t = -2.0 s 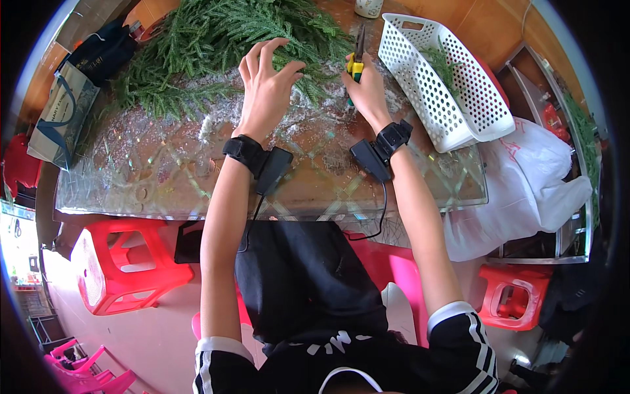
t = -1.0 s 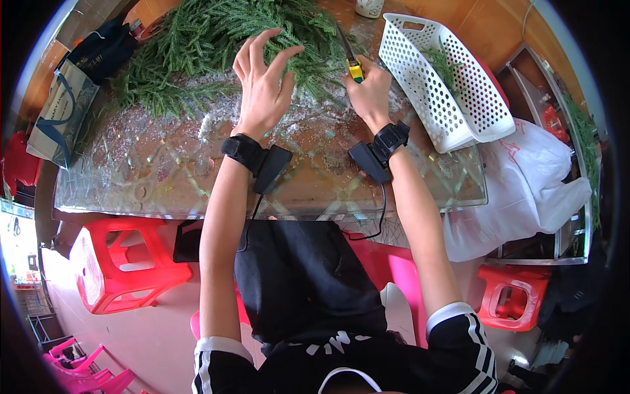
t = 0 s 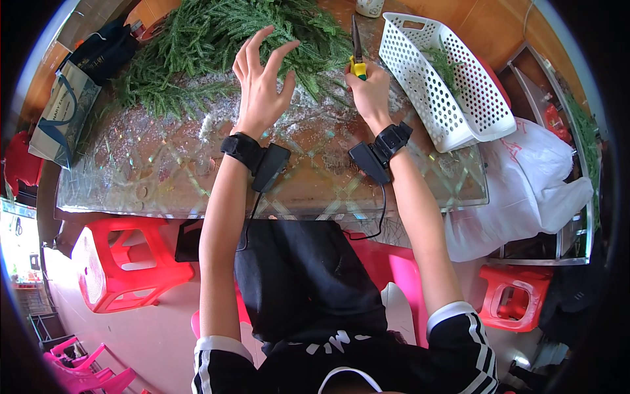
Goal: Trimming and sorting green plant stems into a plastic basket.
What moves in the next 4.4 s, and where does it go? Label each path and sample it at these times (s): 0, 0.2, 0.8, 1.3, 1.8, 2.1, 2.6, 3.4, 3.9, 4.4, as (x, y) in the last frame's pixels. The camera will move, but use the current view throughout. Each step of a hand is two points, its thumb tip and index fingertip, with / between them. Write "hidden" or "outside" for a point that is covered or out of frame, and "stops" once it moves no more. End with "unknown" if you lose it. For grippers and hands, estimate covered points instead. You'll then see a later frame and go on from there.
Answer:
yellow and green handled pliers: (358, 62) (354, 63) (350, 64) (342, 73) (326, 83) (326, 83) (328, 80) stops
green pine sprig: (315, 77) (313, 78) (312, 82) (306, 89) (303, 103) (304, 103) (312, 106) (315, 104) stops
left hand: (293, 71)/(297, 44) (292, 72)/(300, 49) (284, 76)/(298, 59) (273, 78)/(298, 56) (294, 72)/(309, 59) (302, 72)/(304, 67) (298, 81)/(304, 75) (303, 80)/(309, 63) (295, 83)/(307, 65) (292, 82)/(304, 65)
right hand: (348, 74)/(347, 74) (344, 77)/(342, 76) (340, 79)/(338, 78) (338, 81)/(338, 71) (335, 86)/(329, 70) (337, 86)/(331, 71) (339, 88)/(333, 70) (337, 88)/(330, 69) (335, 91)/(330, 71) (338, 84)/(334, 68)

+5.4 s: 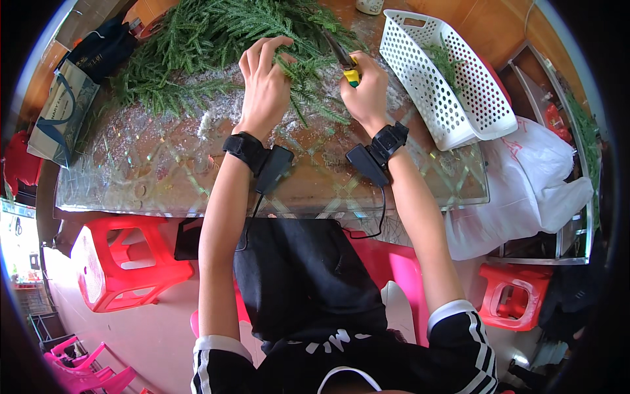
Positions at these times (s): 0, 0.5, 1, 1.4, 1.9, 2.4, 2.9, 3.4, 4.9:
yellow and green handled pliers: (348, 68) (360, 65) (354, 72) (351, 79) (357, 81) (361, 81) (362, 71) (368, 61) (379, 59)
green pine sprig: (308, 87) (307, 79) (280, 63) (278, 64) (280, 65) (281, 65) (283, 65) (287, 64) (381, 12)
left hand: (279, 79)/(291, 63) (276, 73)/(280, 65) (249, 65)/(250, 65) (249, 64)/(249, 64) (252, 64)/(252, 58) (254, 64)/(254, 57) (255, 65)/(255, 62) (257, 64)/(254, 64) (270, 53)/(254, 31)
right hand: (346, 74)/(346, 60) (349, 74)/(353, 63) (360, 81)/(359, 65) (357, 91)/(357, 79) (361, 93)/(363, 85) (365, 94)/(368, 87) (370, 83)/(376, 74) (368, 70)/(377, 67) (362, 56)/(359, 59)

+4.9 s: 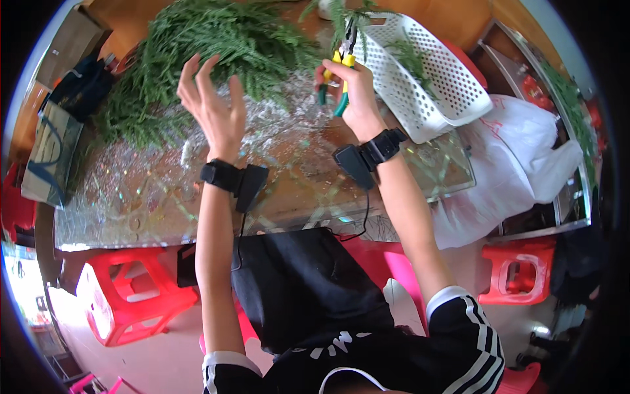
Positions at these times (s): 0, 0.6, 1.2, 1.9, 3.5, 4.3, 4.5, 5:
yellow and green handled pliers: (342, 65) (383, 52) (345, 59) (328, 85) (322, 85) (319, 87) (314, 90) (308, 92)
green pine sprig: (341, 17) (409, 61) stops
left hand: (235, 77)/(217, 58) (241, 79)/(229, 63) (239, 90)/(229, 81) (258, 89)/(246, 74) unknown
right hand: (324, 64)/(322, 68) (378, 46)/(374, 34) (333, 69)/(319, 61) (336, 92)/(343, 78) (330, 94)/(334, 82) (326, 96)/(329, 90) (324, 99)/(326, 94) (305, 101)/(314, 101)

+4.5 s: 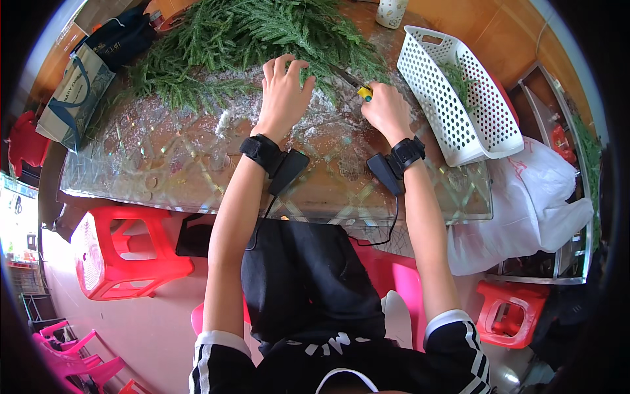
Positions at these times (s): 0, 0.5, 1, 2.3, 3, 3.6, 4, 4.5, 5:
yellow and green handled pliers: (362, 91) (357, 91) (380, 80) (379, 79) (362, 87) (360, 87) (371, 85) stops
green pine sprig with long wire stem: hidden hidden hidden hidden (312, 58) (312, 58) (316, 59) (307, 48) (265, 37)
left hand: (312, 80)/(304, 64) (298, 75)/(288, 51) (309, 81)/(305, 67) (309, 72)/(305, 54) (286, 54)/(282, 53) (288, 55)/(287, 55) (293, 57)/(290, 55) (277, 49)/(276, 50) (199, 62)/(212, 57)
right hand: (371, 102)/(373, 98) (352, 100)/(360, 102) (372, 85)/(379, 86) (370, 84)/(378, 88) (359, 90)/(364, 79) (357, 92)/(364, 78) (359, 84)/(376, 86) (368, 80)/(385, 82) (371, 84)/(387, 77)

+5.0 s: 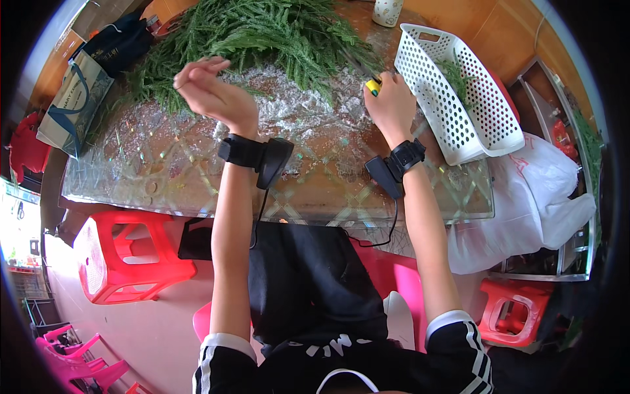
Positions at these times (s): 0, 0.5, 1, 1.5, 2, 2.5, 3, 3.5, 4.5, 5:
green pine sprig with long wire stem: (258, 41) (191, 34) (273, 48) (231, 28) (286, 39) (295, 50) (290, 44) (283, 42) (277, 29) (248, 34)
left hand: (193, 69)/(206, 63) (168, 80)/(182, 67) (212, 52)/(224, 51) (188, 62)/(202, 50) (220, 52)/(234, 47) (234, 50)/(245, 52) (217, 52)/(230, 52) (230, 52)/(243, 72) (220, 52)/(239, 73) (212, 57)/(230, 70)
right hand: (368, 84)/(384, 77) (370, 96)/(383, 88) (367, 99)/(382, 94) (370, 97)/(381, 94) (367, 96)/(378, 97) (365, 98)/(377, 96) stops

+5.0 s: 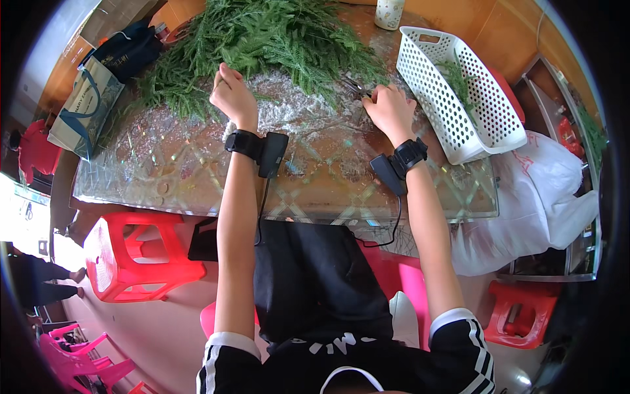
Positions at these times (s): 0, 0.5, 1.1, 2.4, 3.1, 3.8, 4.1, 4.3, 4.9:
green pine sprig with long wire stem: (254, 41) (271, 27) (252, 33) (320, 62) (318, 80) (316, 78) (315, 81) (311, 84) (329, 62)
left hand: (221, 63)/(238, 76) (265, 61)/(265, 66) (223, 59)/(242, 68) (254, 57)/(256, 80) (253, 61)/(258, 81) (242, 61)/(253, 75) (245, 62)/(257, 72) (242, 60)/(256, 64) (255, 46)/(276, 45)
right hand: (368, 102)/(378, 99) (368, 102)/(378, 99) (370, 99)/(378, 97) (371, 80)/(366, 69) (387, 86)/(385, 76) (379, 86)/(376, 75) (375, 90)/(370, 77) (371, 93)/(365, 80) (383, 81)/(379, 79)

